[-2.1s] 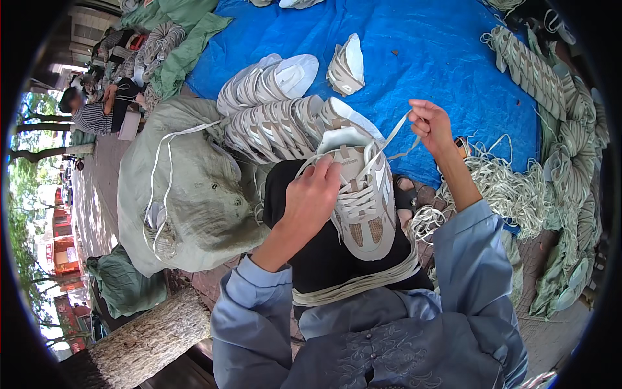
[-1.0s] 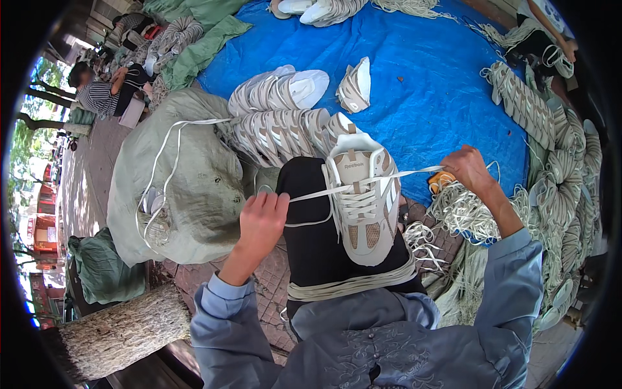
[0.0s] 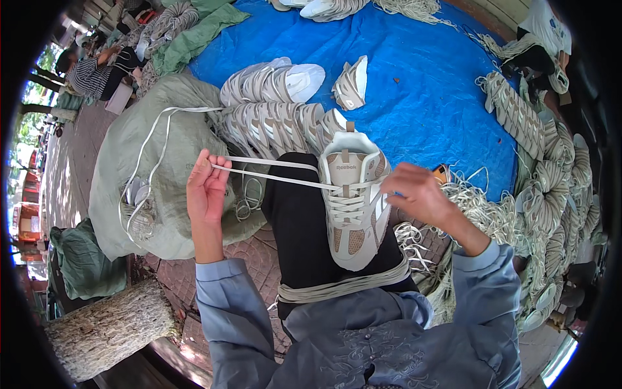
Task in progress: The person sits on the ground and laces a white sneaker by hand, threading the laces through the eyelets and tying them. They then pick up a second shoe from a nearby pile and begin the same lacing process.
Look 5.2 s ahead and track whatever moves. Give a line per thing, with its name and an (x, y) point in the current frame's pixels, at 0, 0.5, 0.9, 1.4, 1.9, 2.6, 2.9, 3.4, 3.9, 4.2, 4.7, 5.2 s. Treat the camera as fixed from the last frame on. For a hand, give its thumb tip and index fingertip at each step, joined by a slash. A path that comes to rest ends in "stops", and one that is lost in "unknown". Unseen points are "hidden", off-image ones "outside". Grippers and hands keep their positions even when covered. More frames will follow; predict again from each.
white shoelace: (347, 192) (343, 187) (350, 192) (355, 197) (358, 189) (349, 190) (358, 192) (351, 192) (346, 202) (358, 212) (363, 199) (359, 200)
left hand: (206, 163)/(208, 151) (180, 144)/(181, 126) (176, 188)/(175, 182) (156, 188)/(156, 183) (152, 202)/(153, 197) (126, 219)/(128, 214) (122, 210)/(123, 206) (305, 175)/(307, 172) (329, 194)/(332, 190) (348, 198)/(345, 184) (346, 192)/(345, 192) (357, 181)/(352, 183)
right hand: (393, 191)/(394, 187) (363, 187)/(362, 185) (369, 175)/(361, 164) (391, 183)/(390, 174) (414, 160)/(409, 152) (531, 135)/(528, 126) (560, 155)/(557, 148) (368, 177)/(367, 176) (351, 195)/(349, 192) (363, 199)/(360, 196) (381, 193)/(379, 189) (375, 194)/(376, 188)

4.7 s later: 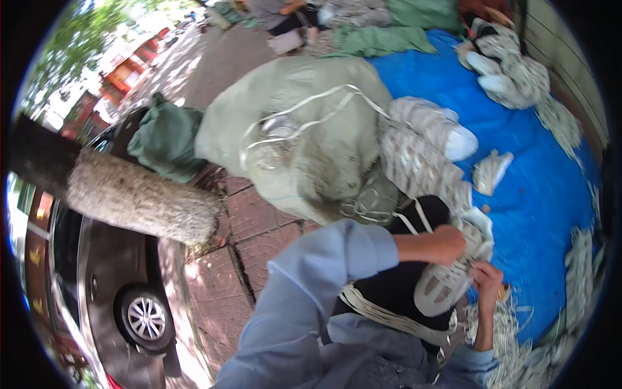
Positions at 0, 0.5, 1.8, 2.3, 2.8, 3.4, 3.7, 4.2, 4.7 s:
white shoelace: (455, 267) (457, 266) (446, 266) (468, 243) (454, 253) (452, 256) (450, 255) (448, 256) (444, 255)
left hand: (447, 254)/(445, 254) (467, 252)/(464, 251) (450, 255)/(445, 255) (468, 209)/(474, 218) (328, 128)/(331, 128) (438, 246)/(440, 243) (437, 237)/(436, 234) (441, 233)/(457, 227) (418, 217)/(433, 211)
right hand: (470, 271)/(470, 267) (466, 269)/(469, 265) (462, 268)/(468, 254) (454, 255)/(453, 252) (565, 264)/(560, 259) (568, 268)/(563, 262) (586, 276)/(581, 269) (577, 275)/(579, 280) (574, 287)/(574, 290)

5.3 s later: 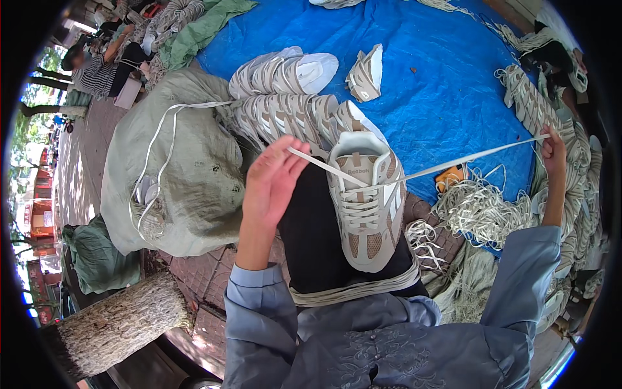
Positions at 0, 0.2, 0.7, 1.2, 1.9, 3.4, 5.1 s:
white shoelace: (362, 194) (362, 194) (362, 193) (356, 199) (353, 209) (358, 206) (357, 200)
left hand: (274, 150)/(285, 139) (177, 136)/(184, 126) (161, 153)/(165, 146) (326, 185)/(330, 181) (339, 200)/(341, 185) (343, 185)/(350, 182) (304, 191)/(314, 186)
right hand: (550, 125)/(542, 123) (562, 139)/(557, 131) (503, 115)/(499, 109) (358, 195)/(356, 190) (355, 213)/(355, 209) (386, 187)/(392, 185) (367, 221)/(368, 213)

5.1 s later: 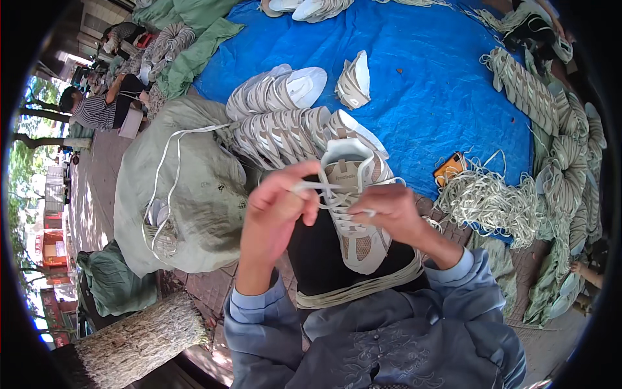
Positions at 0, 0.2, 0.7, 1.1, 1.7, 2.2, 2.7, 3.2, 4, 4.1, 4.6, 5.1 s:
white shoelace: (342, 199) (344, 196) (351, 193) (346, 202) (341, 206) (342, 206) (354, 203) (353, 205) (354, 211) (354, 210) (353, 209) (341, 210)
left hand: (291, 195)/(298, 189) (177, 190)/(178, 182) (190, 186)/(193, 182) (246, 155)/(249, 153) (317, 196)/(317, 194) (321, 193)/(319, 192) (326, 195)/(327, 188) (329, 189)/(328, 188) (357, 180)/(360, 177) (358, 180)/(361, 177) (363, 182)/(363, 181) (331, 192)/(332, 195)
right hand: (357, 219)/(358, 211) (473, 160)/(463, 158) (507, 121)/(496, 117) (348, 200)/(351, 193) (354, 219)/(354, 212) (355, 222)/(351, 213) (382, 191)/(391, 189) (392, 195)/(387, 194) (378, 189)/(378, 184) (378, 192)/(377, 188) (376, 185)/(376, 169) (367, 193)/(357, 166)

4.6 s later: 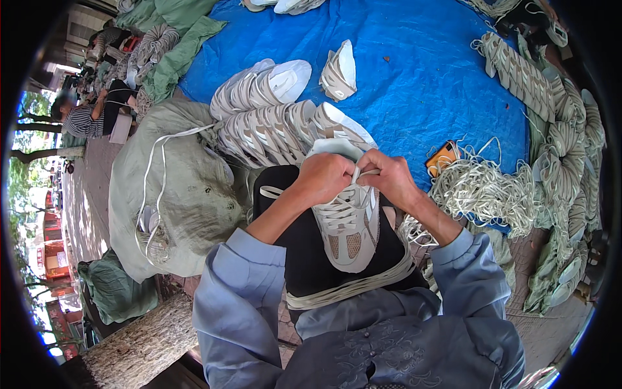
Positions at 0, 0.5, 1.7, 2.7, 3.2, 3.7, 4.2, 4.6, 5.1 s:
beige and white sneaker upper, first: (346, 206) (339, 212) (345, 207) (263, 152) (268, 143) (345, 110) (354, 103) (357, 121) (367, 116)
white shoelace: (339, 208) (325, 210) (331, 208) (241, 161) (248, 152) (318, 112) (339, 110) (347, 139) (361, 146)
laced beige and white sneaker upper: hidden hidden hidden (336, 177) (334, 185) (308, 176) (308, 176) (314, 195) (277, 167)
left hand: (348, 179)/(348, 178) (313, 192)/(315, 195) (337, 174)/(328, 158) (225, 121)/(239, 122) (226, 112)/(240, 112) (300, 61)/(304, 79) (298, 73)/(305, 87) (347, 209)/(351, 202) (266, 188)/(270, 178)
right hand: (362, 182)/(361, 166) (351, 192)/(340, 163) (367, 213)/(362, 196) (366, 183)/(373, 170) (346, 181)/(344, 174) (353, 77)/(336, 92) (363, 85)/(347, 82) (380, 115)/(362, 110) (411, 133)/(392, 110)

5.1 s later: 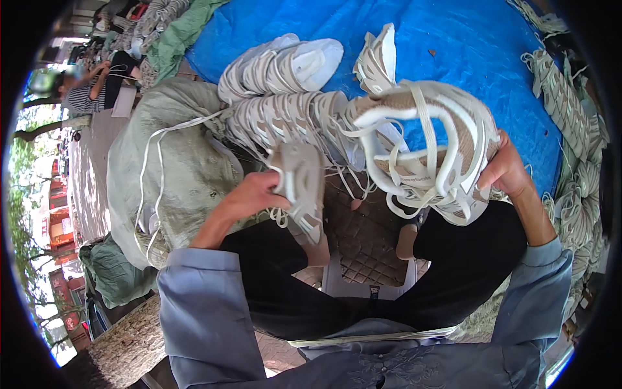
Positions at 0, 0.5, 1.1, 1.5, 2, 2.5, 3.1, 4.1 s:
beige and white sneaker upper, first: (428, 151) (373, 169) (357, 42) (348, 52) (342, 53) (361, 63) stops
laced beige and white sneaker upper: (299, 187) (309, 178) (303, 43) (305, 52) (305, 60) (334, 65) stops
unlaced beige and white sneaker upper: (375, 60) (375, 60) (375, 60) (375, 60) (366, 48) (432, 87) (516, 203) (388, 282)
unlaced beige and white sneaker upper: hidden hidden hidden hidden (395, 61) (459, 92) (452, 106) (431, 152)
left hand: (284, 208)/(289, 194) (303, 189)/(317, 165) (301, 58)/(308, 55) (320, 72)/(322, 64) (322, 85)/(320, 89) (397, 105)/(397, 75) (458, 129)/(460, 128) (351, 280)/(325, 254)
right hand: (476, 190)/(460, 150) (385, 214)/(378, 196) (355, 67)/(357, 67) (358, 71)/(360, 74) (380, 92)/(386, 85) (472, 124)/(458, 109) (530, 148)/(516, 121) (390, 238)/(403, 187)

